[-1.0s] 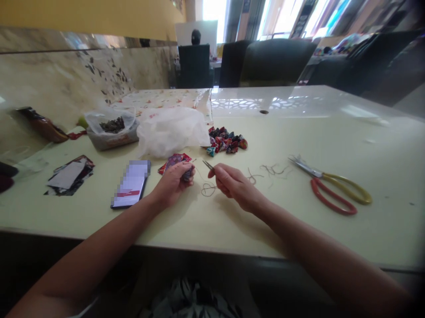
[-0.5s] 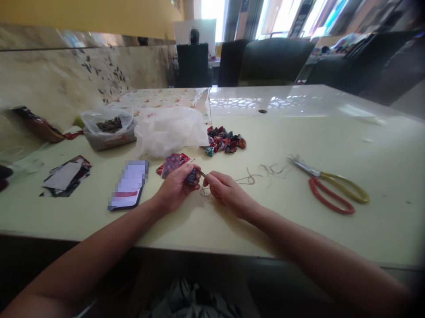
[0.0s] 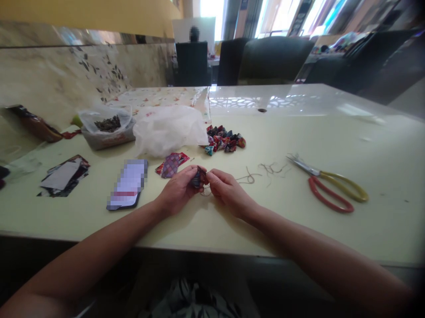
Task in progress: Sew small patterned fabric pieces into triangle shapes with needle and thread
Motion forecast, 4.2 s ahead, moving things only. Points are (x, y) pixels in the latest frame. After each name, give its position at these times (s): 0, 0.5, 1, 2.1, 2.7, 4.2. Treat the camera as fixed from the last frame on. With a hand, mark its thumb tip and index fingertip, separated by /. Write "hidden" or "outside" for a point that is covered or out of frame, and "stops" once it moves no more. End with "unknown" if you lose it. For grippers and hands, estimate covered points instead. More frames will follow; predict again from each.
small thread snips: (207, 174) (206, 174) (211, 161) (202, 174) (205, 175) (260, 161)
dark patterned fabric triangle: (197, 179) (197, 180) (193, 178) (187, 173) (196, 180) (192, 170)
left hand: (197, 167)/(204, 171) (198, 169)/(205, 172) (195, 163)/(202, 169) (187, 160)/(189, 164) (196, 166)/(201, 171) (203, 170)/(201, 170)
right hand: (205, 172)/(212, 186) (205, 172)/(210, 186) (211, 164)/(214, 177) (206, 172)/(206, 189) (204, 171)/(208, 187) (217, 164)/(218, 160)

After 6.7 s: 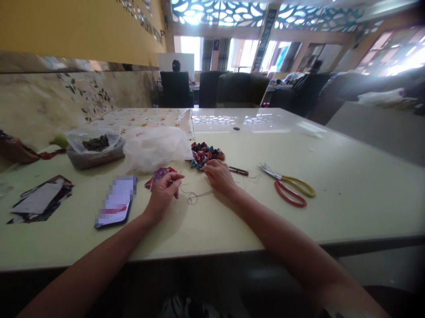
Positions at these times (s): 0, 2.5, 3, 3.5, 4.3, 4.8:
white plastic bag of stuffing: (157, 148) (157, 148) (157, 148) (157, 148) (154, 139) (154, 140)

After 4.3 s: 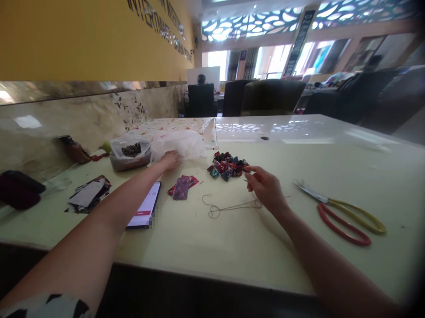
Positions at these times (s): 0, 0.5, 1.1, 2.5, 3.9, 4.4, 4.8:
purple patterned fabric piece: (181, 187) (181, 189) (183, 190) (188, 186) (179, 189) (183, 187) (206, 184)
left hand: (181, 162)/(183, 157) (183, 184)/(180, 181) (188, 189)/(190, 172) (188, 189)/(184, 188) (179, 186)/(179, 191) (178, 183)/(180, 186) (202, 182)/(203, 179)
right hand: (245, 174)/(244, 171) (235, 183)/(233, 180) (233, 186)/(230, 184) (226, 193)/(224, 194) (228, 191)/(225, 193) (228, 191)/(225, 193) (224, 190)/(220, 185)

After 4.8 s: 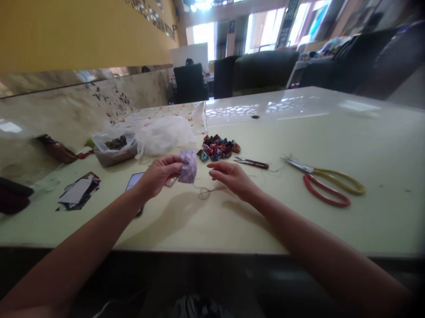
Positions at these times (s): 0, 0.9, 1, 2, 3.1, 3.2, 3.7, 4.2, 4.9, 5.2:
purple patterned fabric piece: (188, 167) (204, 176) (204, 177) (203, 174) (204, 182) (205, 182) stops
left hand: (186, 166)/(187, 163) (201, 176)/(200, 169) (202, 176)/(201, 170) (201, 178)/(196, 179) (202, 179)/(202, 174) (202, 179)/(201, 177) (202, 180)/(200, 182) stops
right hand: (209, 172)/(207, 168) (207, 179)/(207, 167) (207, 180)/(207, 172) (205, 179)/(209, 177) (206, 175)/(211, 180) (206, 176)/(210, 181) (208, 176)/(210, 182) stops

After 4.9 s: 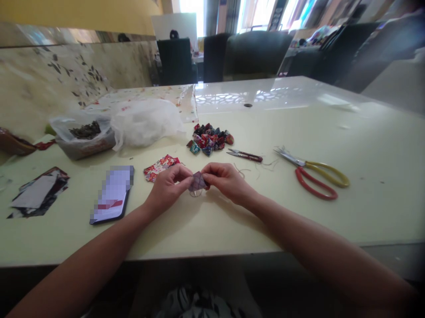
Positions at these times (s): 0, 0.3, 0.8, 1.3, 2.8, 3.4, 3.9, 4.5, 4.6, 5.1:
left hand: (195, 179)/(191, 180) (194, 178)/(191, 181) (194, 178)/(190, 169) (196, 177)/(196, 176) (200, 177)/(199, 179) (199, 178)/(200, 183) (199, 178)/(200, 184) (193, 173)/(193, 179) stops
right hand: (201, 177)/(201, 181) (200, 175)/(202, 181) (202, 173)/(204, 176) (204, 170)/(206, 173) (201, 176)/(204, 179) stops

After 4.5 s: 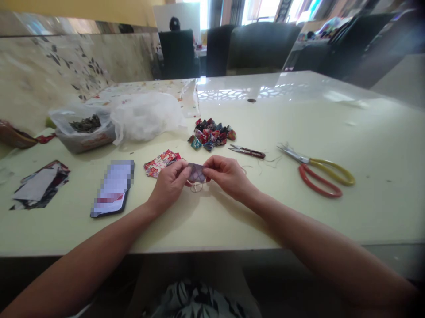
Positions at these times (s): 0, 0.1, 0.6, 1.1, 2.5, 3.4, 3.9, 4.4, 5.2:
purple patterned fabric piece: (197, 173) (197, 173) (193, 171) (193, 172) (198, 177) (192, 176) (191, 176) (177, 163) (171, 159)
left hand: (194, 168)/(193, 174) (194, 169)/(193, 175) (193, 168)/(191, 174) (193, 168)/(191, 174) (199, 173)/(193, 177) (202, 185)/(196, 183) (200, 179)/(196, 183) (182, 158)/(182, 162) (177, 155)/(176, 159)
right hand: (204, 172)/(205, 173) (204, 171)/(205, 174) (203, 168)/(204, 175) (202, 173)/(205, 180) (197, 174)/(203, 183) (201, 178)/(212, 185) (198, 180)/(212, 186) (229, 155)/(229, 160) (211, 173)/(211, 175)

